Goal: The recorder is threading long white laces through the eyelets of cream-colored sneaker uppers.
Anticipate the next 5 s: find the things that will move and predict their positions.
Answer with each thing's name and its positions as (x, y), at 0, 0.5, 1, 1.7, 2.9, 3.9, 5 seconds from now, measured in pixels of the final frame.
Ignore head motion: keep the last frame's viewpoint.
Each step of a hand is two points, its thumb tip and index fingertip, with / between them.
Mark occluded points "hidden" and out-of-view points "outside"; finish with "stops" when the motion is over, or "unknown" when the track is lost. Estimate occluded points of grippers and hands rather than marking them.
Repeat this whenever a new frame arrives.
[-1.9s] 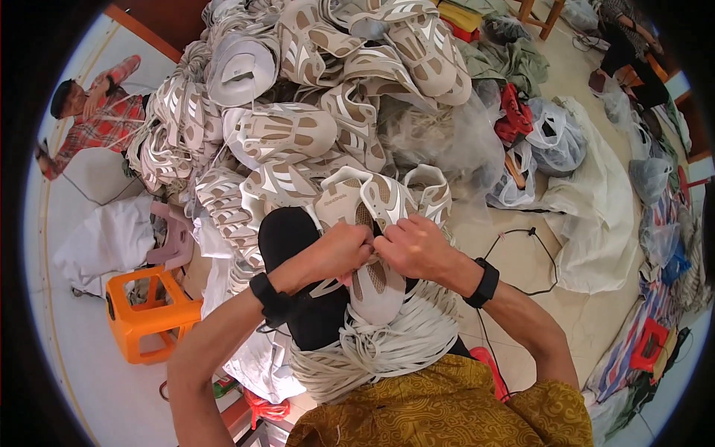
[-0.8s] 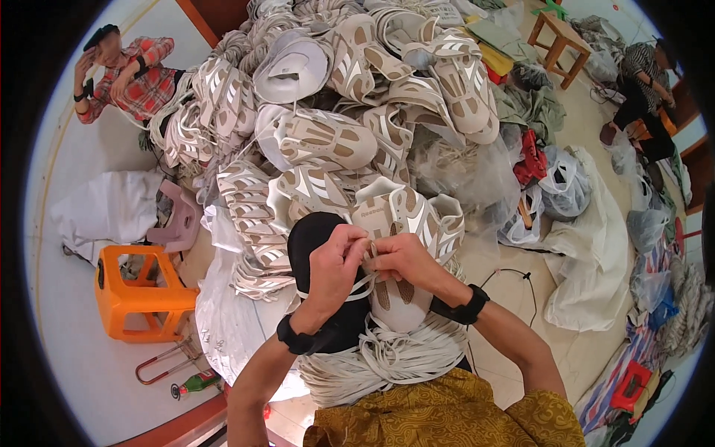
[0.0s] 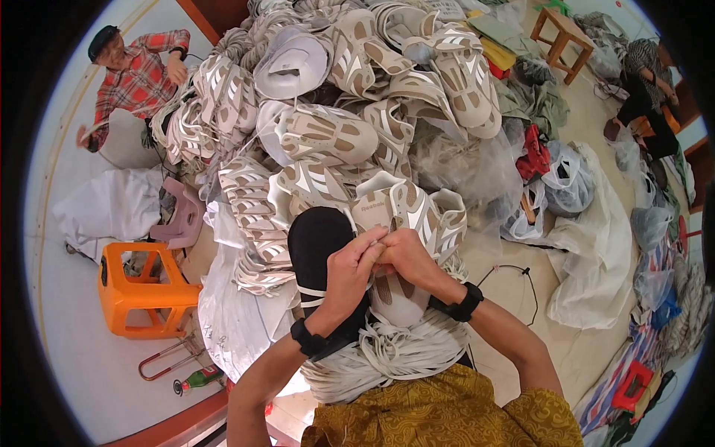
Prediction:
cream sneaker upper: (393, 251) (389, 251) (390, 253) (397, 250) (402, 250) (403, 250) (407, 241)
long white shoelace: (363, 274) (348, 252) (336, 224) (381, 254) (387, 259) (390, 257) (385, 186)
left hand: (378, 247)/(381, 231) (93, 94)/(106, 84) unknown
right hand: (371, 252)/(374, 261) (394, 246)/(385, 236) (342, 259)/(350, 268) (372, 190)/(378, 207) (405, 196)/(402, 207) (403, 196)/(401, 209) (349, 14)/(352, 30)

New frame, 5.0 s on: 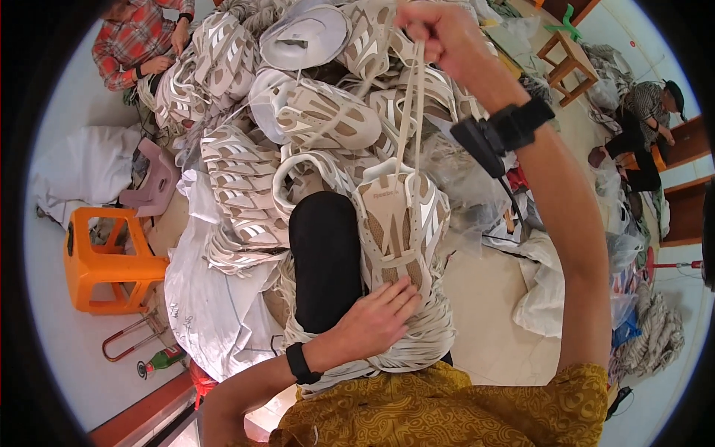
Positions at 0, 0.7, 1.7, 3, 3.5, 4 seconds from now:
long white shoelace: (402, 184) (399, 174) (432, 215) (404, 235) (385, 248) (377, 257)
left hand: (403, 327)/(417, 298) (420, 212)/(427, 203) (250, 163)/(268, 174) (60, 332)/(63, 325) (170, 241)/(172, 226) (366, 247)/(362, 244)
right hand: (407, 1)/(406, 18) outside/(354, 28) (630, 40)/(608, 21) unknown

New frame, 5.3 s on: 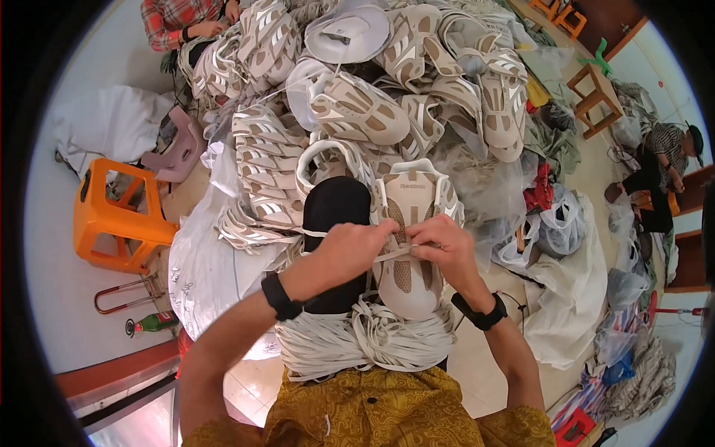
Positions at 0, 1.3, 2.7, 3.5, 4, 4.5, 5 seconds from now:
cream sneaker upper: (411, 240) (399, 237) stops
long white shoelace: (397, 250) (370, 263) (400, 261) (404, 259) (402, 258) (408, 259) (398, 250)
left hand: (382, 245)/(390, 228) (374, 245)/(364, 254) (401, 238)/(400, 236) (409, 238)/(407, 236) (405, 241)/(409, 244) (411, 241)/(414, 240) (370, 186)/(369, 184)
right hand: (418, 250)/(419, 241) (381, 276)/(386, 271) (429, 265)/(429, 258) (418, 255)/(421, 255) (418, 255)/(420, 253) (423, 251)/(424, 232) (423, 249)/(427, 232)

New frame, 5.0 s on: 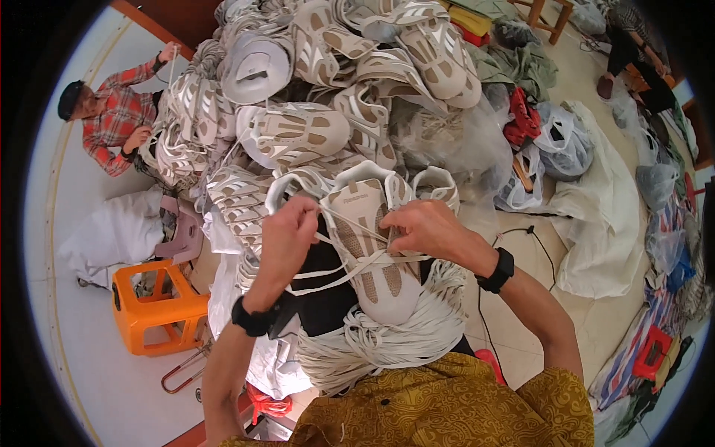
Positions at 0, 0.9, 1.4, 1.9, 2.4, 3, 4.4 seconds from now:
long white shoelace: (369, 257) (387, 241) (375, 247) (357, 243) (369, 240) (381, 238) (378, 240)
left hand: (315, 211)/(316, 208) (196, 251)/(191, 241) (342, 255)/(338, 247) (324, 249)/(322, 246) (272, 243)/(266, 237) (352, 253)/(351, 249) (355, 262)/(354, 256)
right hand: (398, 245)/(395, 227) (554, 156)/(556, 153) (413, 292)/(404, 290) (391, 242)/(388, 238) (497, 155)/(486, 148) (494, 165)/(484, 159) (451, 201)/(441, 192)

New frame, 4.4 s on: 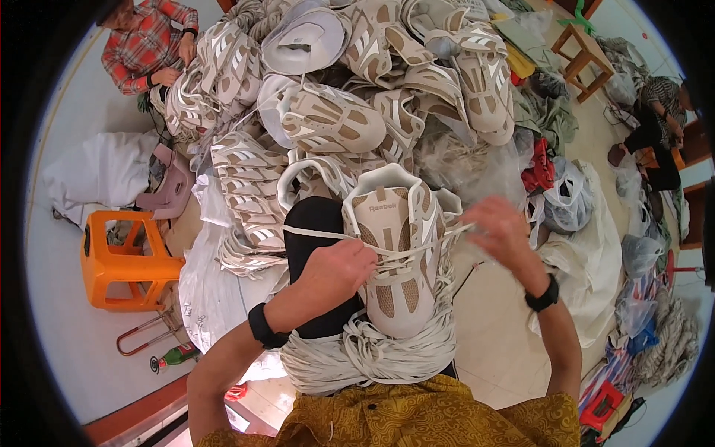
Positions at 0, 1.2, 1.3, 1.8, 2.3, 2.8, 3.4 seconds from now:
long white shoelace: (397, 254) (384, 266) (381, 265) (387, 248) (385, 256) stops
left hand: (368, 271)/(370, 265) (366, 269)/(361, 269) (367, 269)/(360, 269) (358, 243)/(359, 228) (369, 249)/(366, 240) (371, 241)/(368, 233) (327, 240)/(327, 234)
right hand: (472, 232)/(467, 222) (403, 245)/(395, 242) (397, 247)/(391, 245) (416, 237)/(412, 233) (409, 256)/(398, 251) (418, 271)/(407, 263) (432, 256)/(434, 240)

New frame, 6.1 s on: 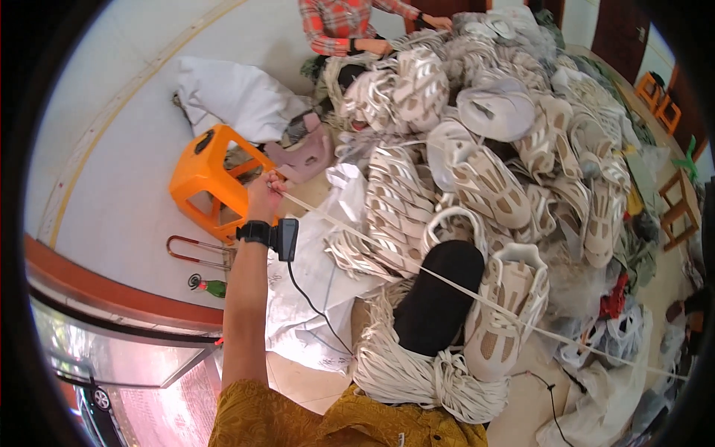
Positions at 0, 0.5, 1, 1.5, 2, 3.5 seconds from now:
long white shoelace: (500, 313) (513, 328) (510, 314) (489, 312) (488, 316) (503, 320)
left hand: (270, 172)/(273, 170) (226, 135)/(230, 140) (340, 188)/(351, 176) (483, 305)/(480, 300) (481, 306)/(479, 302) (505, 304)/(503, 301)

